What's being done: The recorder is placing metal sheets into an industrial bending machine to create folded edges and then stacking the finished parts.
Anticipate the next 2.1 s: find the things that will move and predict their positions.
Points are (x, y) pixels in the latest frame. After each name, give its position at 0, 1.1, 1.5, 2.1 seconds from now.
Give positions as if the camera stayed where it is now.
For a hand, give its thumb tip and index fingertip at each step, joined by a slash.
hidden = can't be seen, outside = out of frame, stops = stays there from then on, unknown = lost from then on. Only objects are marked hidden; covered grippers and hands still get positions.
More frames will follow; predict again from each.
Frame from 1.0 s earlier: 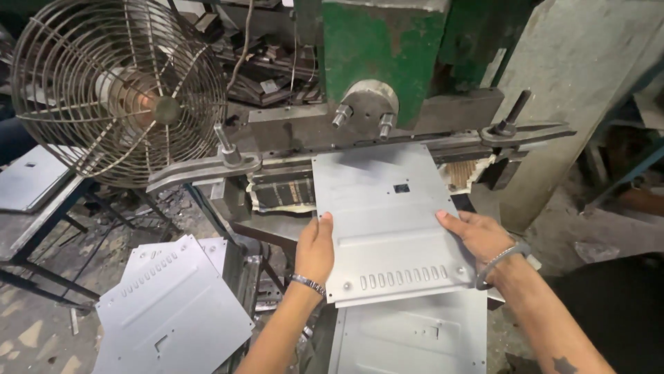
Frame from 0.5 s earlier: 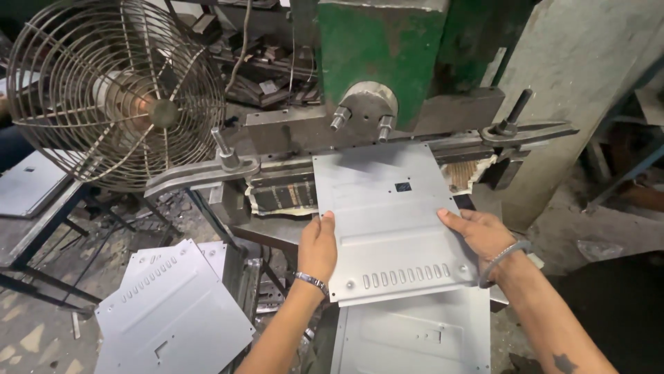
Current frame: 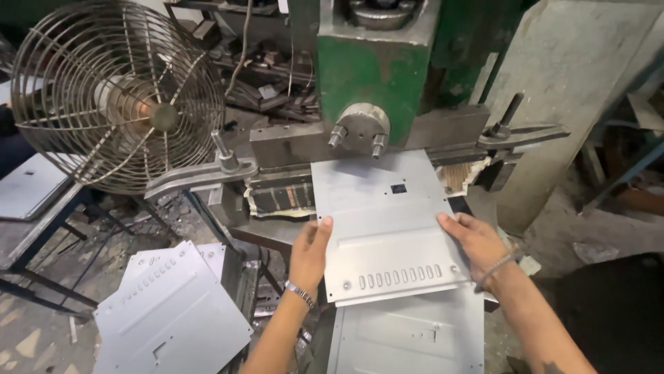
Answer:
grey metal sheet with vent slots: (386, 225) (185, 303) (165, 315) (165, 315)
grey metal sheet with vent slots: (409, 336) (392, 331) (382, 221) (385, 223)
left hand: (327, 221)/(333, 226) (185, 346)/(181, 321) (335, 225)/(342, 223) (341, 224)/(347, 222)
right hand: (441, 218)/(439, 225) (401, 293)/(387, 296) (435, 224)/(430, 229) (438, 224)/(433, 230)

